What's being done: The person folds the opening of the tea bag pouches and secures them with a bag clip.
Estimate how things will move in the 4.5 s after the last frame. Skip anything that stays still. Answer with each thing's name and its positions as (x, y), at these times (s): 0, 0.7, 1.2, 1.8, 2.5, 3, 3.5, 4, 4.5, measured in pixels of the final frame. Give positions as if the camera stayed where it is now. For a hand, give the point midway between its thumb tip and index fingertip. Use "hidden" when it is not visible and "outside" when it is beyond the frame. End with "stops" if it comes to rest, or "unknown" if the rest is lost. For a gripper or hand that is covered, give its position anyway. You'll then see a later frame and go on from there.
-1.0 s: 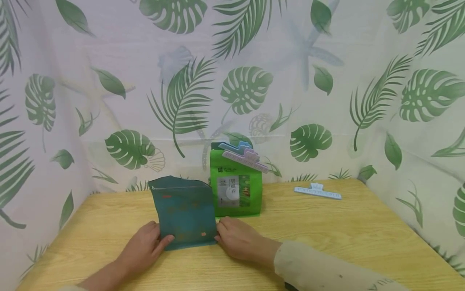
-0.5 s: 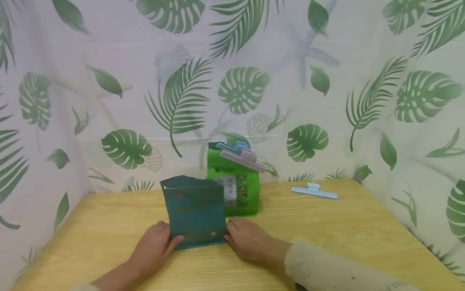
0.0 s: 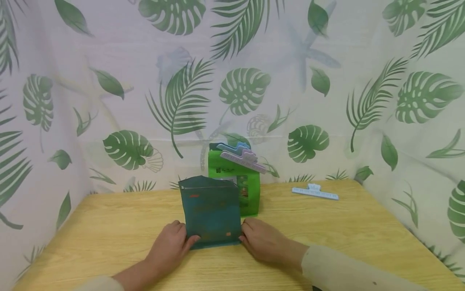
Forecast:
dark teal tea pouch: (211, 213) (230, 211) (238, 207) stops
left hand: (204, 231) (219, 229) (225, 227) (223, 227) (223, 226) (222, 226) (222, 225) (221, 207) (226, 170)
right hand: (248, 228) (263, 227) (271, 225) (264, 223) (264, 223) (262, 223) (263, 222) (269, 208) (267, 182)

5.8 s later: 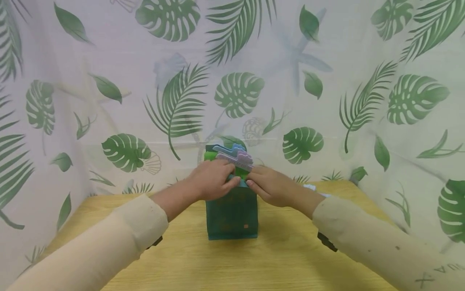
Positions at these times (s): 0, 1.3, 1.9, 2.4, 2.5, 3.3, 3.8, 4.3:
light blue bag clip: (311, 189) (311, 189) (307, 191) (306, 193) (304, 193) (301, 189) (282, 183) (275, 186)
right hand: (254, 181) (302, 173) (312, 182) (310, 188) (309, 188) (304, 181) (290, 177) (284, 178)

